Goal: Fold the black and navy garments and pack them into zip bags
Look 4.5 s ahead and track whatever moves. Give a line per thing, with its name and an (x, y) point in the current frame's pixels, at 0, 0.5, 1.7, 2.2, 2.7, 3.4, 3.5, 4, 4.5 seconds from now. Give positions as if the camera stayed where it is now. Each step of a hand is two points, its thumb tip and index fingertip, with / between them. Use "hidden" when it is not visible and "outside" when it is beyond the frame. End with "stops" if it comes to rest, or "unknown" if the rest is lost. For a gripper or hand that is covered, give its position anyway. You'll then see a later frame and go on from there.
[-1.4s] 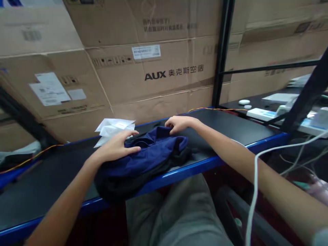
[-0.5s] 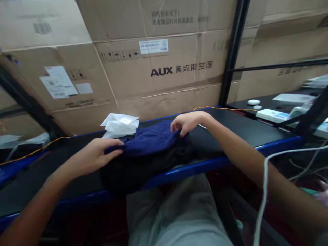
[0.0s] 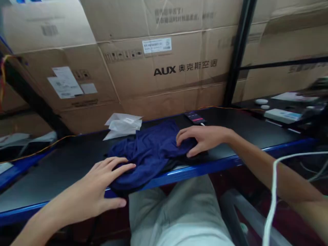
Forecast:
navy garment: (150, 152) (155, 139) (154, 147) (152, 152) (154, 147) (150, 145) (149, 145) (155, 143) (158, 140)
left hand: (122, 192)/(133, 166) (123, 160)/(129, 153) (146, 131)/(144, 125) (144, 145)/(144, 142) (141, 167)/(140, 166) (124, 148)/(115, 153) (124, 148)/(116, 151) (143, 129)/(142, 131) (146, 138)/(139, 138)
right hand: (189, 155)/(180, 150) (192, 149)/(185, 147) (174, 124)/(170, 119) (180, 133)/(177, 131) (191, 145)/(185, 139) (176, 136)/(171, 131) (176, 138)/(171, 133) stops

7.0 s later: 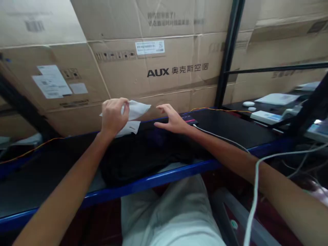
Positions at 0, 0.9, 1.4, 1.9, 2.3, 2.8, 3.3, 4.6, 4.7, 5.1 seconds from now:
frosted white zip bag: (132, 110) (153, 121) (156, 116) (149, 128) (151, 124) (153, 125) (153, 125) (150, 123) (151, 124) (153, 125)
left hand: (129, 106)/(130, 105) (142, 113)/(141, 109) (140, 109)/(139, 111) (150, 124)/(147, 121) (149, 129)/(150, 128) (151, 129)/(153, 132) (152, 130)/(152, 133) (144, 132)/(155, 129) (143, 133)/(155, 130) (149, 131)/(155, 128)
right hand: (156, 124)/(156, 109) (162, 108)/(162, 109) (168, 103)/(169, 106) (158, 117)/(161, 119) (159, 114)/(163, 119) (161, 119)/(161, 116) (162, 119)/(161, 117) (165, 120)/(161, 116) (164, 120)/(160, 114) (162, 119)/(162, 116)

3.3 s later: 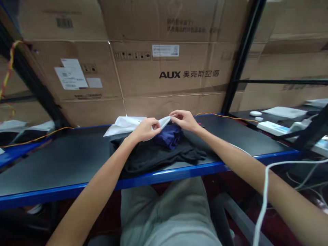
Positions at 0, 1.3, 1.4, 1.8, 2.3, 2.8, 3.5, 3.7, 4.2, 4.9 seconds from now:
navy garment: (169, 137) (169, 137) (169, 137) (169, 137) (169, 137) (169, 137) (169, 137) (169, 137) (164, 136) (163, 133)
frosted white zip bag: (162, 123) (160, 122) (161, 122) (162, 124) (162, 123) (166, 117) (163, 122) (160, 122) (153, 117) (153, 119)
left hand: (161, 129)/(159, 131) (152, 129)/(163, 128) (151, 130)/(163, 129) (157, 129)/(163, 127) (153, 124)/(162, 119) (153, 126)/(160, 123) (153, 130)/(158, 122) (150, 131)/(155, 118) (146, 128)/(147, 109) (146, 130)/(147, 112)
right hand: (171, 119)/(169, 117) (173, 120)/(170, 116) (172, 120)/(169, 114) (171, 118)/(170, 116) (173, 120)/(169, 116) (175, 115)/(172, 110) (175, 119)/(173, 114) (168, 121)/(169, 116) (165, 136)/(166, 131) (167, 138)/(165, 130)

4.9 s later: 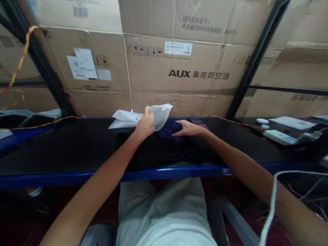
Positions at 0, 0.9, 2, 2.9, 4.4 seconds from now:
navy garment: (170, 131) (170, 131) (177, 124) (179, 124) (180, 117)
frosted white zip bag: (160, 115) hidden (168, 111) (168, 116) (178, 121)
right hand: (172, 136)/(170, 128) (171, 129)/(168, 122) (175, 116)/(176, 113) (171, 116)/(174, 119) (185, 104)/(181, 108)

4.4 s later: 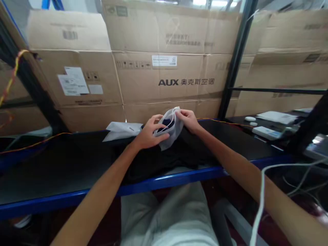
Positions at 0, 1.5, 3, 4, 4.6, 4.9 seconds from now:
navy garment: (169, 127) (169, 146) (171, 143) (169, 145) (169, 146) (168, 142)
frosted white zip bag: (171, 128) (169, 150) (170, 145) (169, 146) (168, 147) (167, 144)
left hand: (168, 135)/(169, 130) (169, 130)/(165, 126) (167, 135)/(161, 136) (168, 138)/(161, 138) (168, 140)/(156, 137) (167, 134)/(159, 133)
right hand: (175, 112)/(173, 116) (166, 123)/(168, 126) (168, 128)/(169, 129) (168, 132)/(168, 132) (166, 135)/(165, 135) (167, 130)/(168, 130)

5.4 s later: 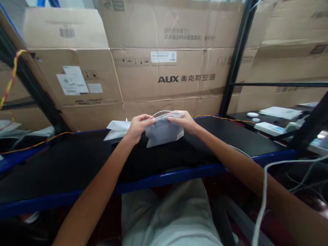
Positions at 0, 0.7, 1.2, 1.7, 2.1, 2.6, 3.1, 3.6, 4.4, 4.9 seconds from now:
left hand: (158, 120)/(155, 120) (160, 122)/(157, 122) (162, 124)/(158, 124) stops
right hand: (168, 119)/(167, 117) (167, 122)/(167, 121) (167, 124)/(167, 123) (166, 124)/(167, 124) (167, 124)/(167, 124) (164, 126)/(167, 124) (165, 125)/(168, 123) stops

